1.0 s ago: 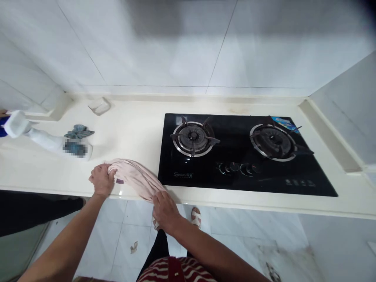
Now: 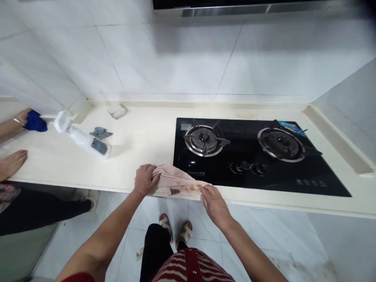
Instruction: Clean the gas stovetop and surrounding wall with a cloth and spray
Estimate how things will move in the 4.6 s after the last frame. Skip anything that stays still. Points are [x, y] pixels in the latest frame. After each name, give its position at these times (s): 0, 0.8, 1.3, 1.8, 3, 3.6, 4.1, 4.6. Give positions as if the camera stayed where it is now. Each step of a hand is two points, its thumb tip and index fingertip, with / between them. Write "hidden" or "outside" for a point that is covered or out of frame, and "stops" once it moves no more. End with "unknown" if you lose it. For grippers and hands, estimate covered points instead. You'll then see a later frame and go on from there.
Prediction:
pink cloth: [175, 181] [166, 179] [243, 197] [273, 201] [143, 183] [230, 183] [372, 211] [291, 199]
left hand: [158, 175]/[157, 168] [157, 173]/[154, 179] [231, 209]/[225, 204] [257, 213]/[251, 207] [131, 181]/[127, 187] [248, 180]/[248, 186] [201, 177]/[202, 171] [197, 179]/[199, 171]
right hand: [204, 195]/[199, 191] [174, 198]/[169, 193] [278, 206]/[267, 199] [302, 203]/[296, 206] [161, 196]/[161, 194] [251, 186]/[239, 179] [372, 201]/outside [285, 198]/[296, 195]

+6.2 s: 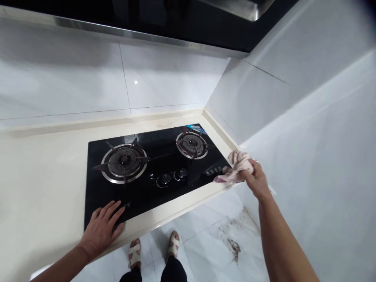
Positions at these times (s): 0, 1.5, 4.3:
left hand: [122, 221]/[124, 209] [195, 204]/[196, 197] [194, 203]/[195, 197]

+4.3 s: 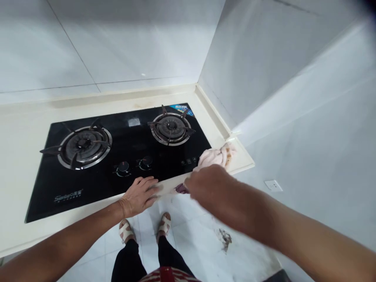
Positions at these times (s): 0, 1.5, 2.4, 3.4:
pink cloth: hidden [211, 170] [106, 213] [125, 200]
left hand: [155, 197]/[159, 189] [196, 187]/[207, 176] [74, 238]/[84, 222] [89, 220]/[96, 210]

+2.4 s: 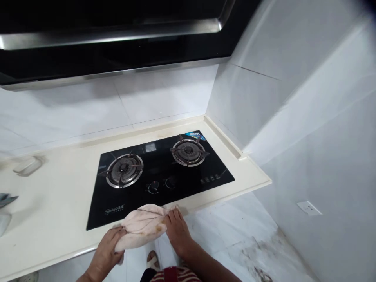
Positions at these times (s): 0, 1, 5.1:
pink cloth: [143, 225] [159, 213] hidden
left hand: [120, 246]/[127, 232] [133, 228]/[138, 220] unknown
right hand: [166, 226]/[164, 217] [160, 206]/[168, 194] unknown

